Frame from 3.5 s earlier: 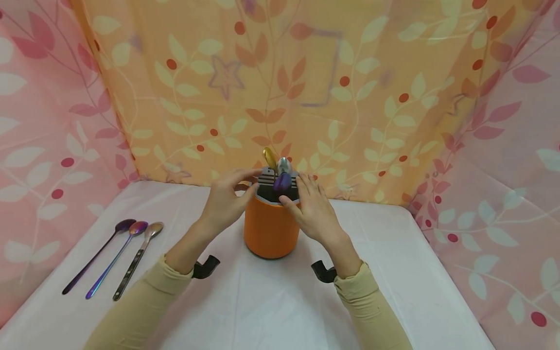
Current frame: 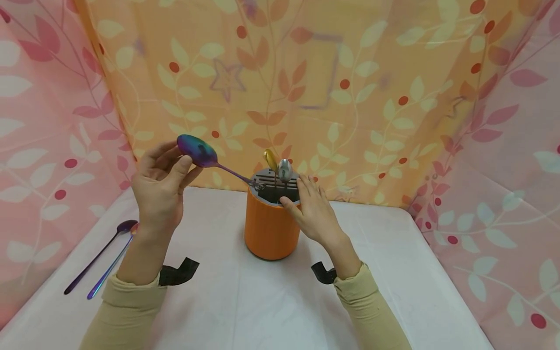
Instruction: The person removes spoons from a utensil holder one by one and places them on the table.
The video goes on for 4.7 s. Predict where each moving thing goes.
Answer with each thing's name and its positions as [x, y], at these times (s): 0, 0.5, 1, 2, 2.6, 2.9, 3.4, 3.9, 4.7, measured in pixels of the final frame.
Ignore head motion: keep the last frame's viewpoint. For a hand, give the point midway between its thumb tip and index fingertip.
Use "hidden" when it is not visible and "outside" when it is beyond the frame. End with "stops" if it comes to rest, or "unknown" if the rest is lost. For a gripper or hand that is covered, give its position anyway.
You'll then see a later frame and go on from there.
iridescent purple spoon with ornate handle: [216, 164] [190, 177] [177, 217] [169, 246] [166, 251] [166, 252] [166, 253] [170, 245] [170, 245]
left hand: [183, 149] [157, 157] [167, 183] [171, 214] [167, 223] [168, 225] [166, 225] [176, 213] [215, 166]

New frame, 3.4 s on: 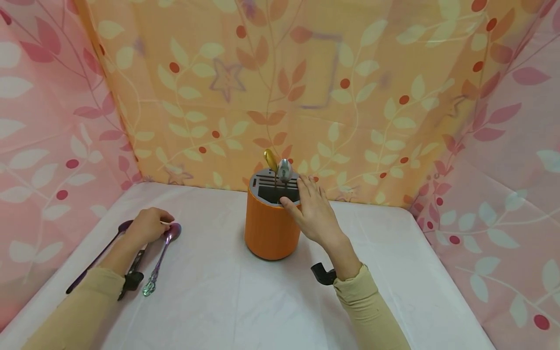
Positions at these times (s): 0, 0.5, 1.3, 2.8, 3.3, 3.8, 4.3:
gold spoon: [270, 159] [270, 159] [270, 159] [271, 161] [266, 164] [252, 161] [236, 159]
left hand: [167, 225] [176, 213] [215, 166] [265, 157] [256, 155] [234, 143] [202, 135]

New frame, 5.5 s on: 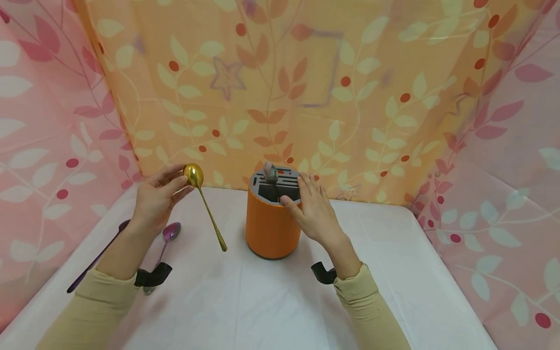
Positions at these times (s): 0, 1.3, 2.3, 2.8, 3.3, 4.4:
gold spoon: [206, 203] [187, 254] [185, 257] [187, 251] stops
left hand: [186, 171] [188, 219] [184, 228] [188, 228] [194, 208] [250, 169]

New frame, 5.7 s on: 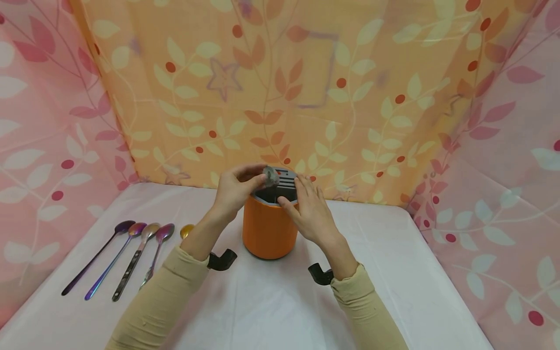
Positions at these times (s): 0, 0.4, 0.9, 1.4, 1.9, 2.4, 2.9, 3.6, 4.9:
silver spoon with pink handle: [270, 177] [267, 176] [259, 174] [245, 170] [213, 168] [200, 197] [204, 233] [198, 254] [197, 258]
left hand: [264, 171] [259, 170] [240, 158] [213, 151] [172, 147] [174, 169] [196, 198] [203, 219] [200, 229]

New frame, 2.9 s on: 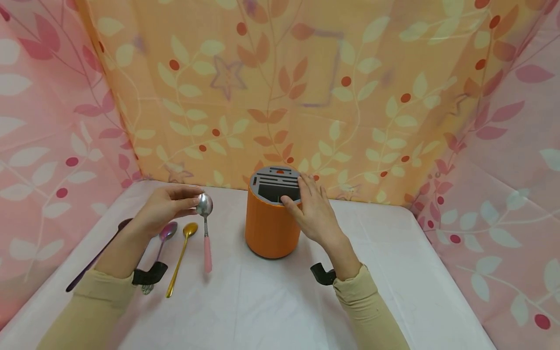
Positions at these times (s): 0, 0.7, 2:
silver spoon with pink handle: [207, 231] [201, 252] [200, 256]
left hand: [199, 197] [206, 217] [202, 227]

